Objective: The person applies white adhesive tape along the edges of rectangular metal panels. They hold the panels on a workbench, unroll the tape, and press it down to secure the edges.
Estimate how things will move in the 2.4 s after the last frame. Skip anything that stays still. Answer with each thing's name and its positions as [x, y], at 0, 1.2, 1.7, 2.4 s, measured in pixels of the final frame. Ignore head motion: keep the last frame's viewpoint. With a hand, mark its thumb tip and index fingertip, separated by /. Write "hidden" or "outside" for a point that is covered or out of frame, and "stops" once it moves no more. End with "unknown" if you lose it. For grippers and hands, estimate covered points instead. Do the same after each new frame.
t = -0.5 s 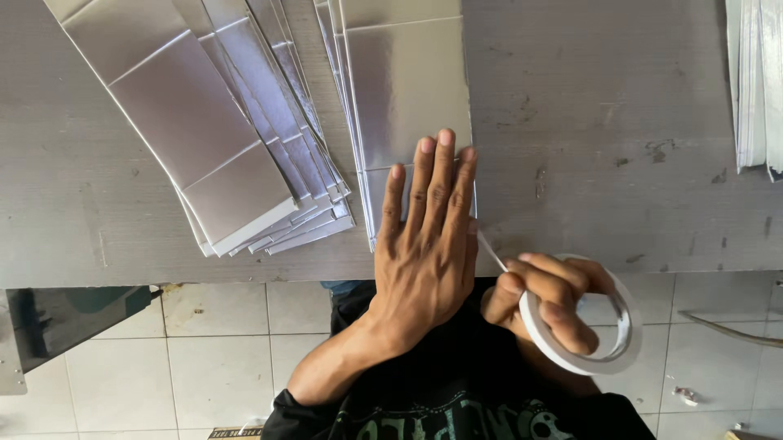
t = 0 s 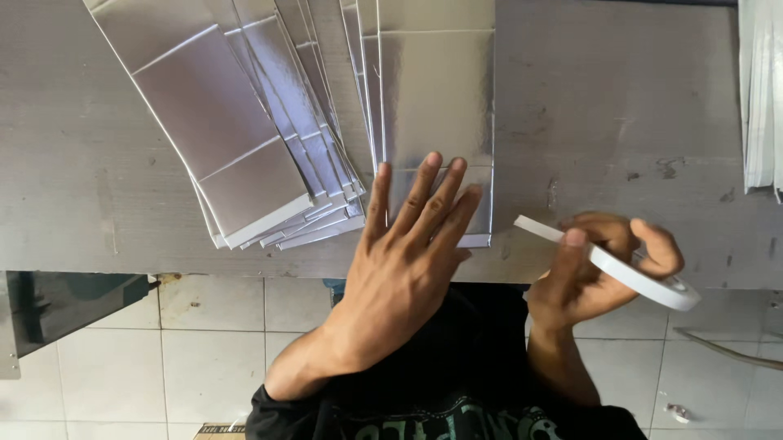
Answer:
white adhesive tape roll: [636, 276] [515, 279] [497, 273] [504, 289]
shiny silver rectangular panel: [437, 110] [190, 109] stops
left hand: [460, 248]/[478, 188] [280, 228]/[278, 204] [350, 247]/[373, 218] [373, 240]/[386, 218]
right hand: [583, 230]/[634, 231] [423, 244]/[482, 209] [408, 240]/[455, 203] [429, 273]/[462, 222]

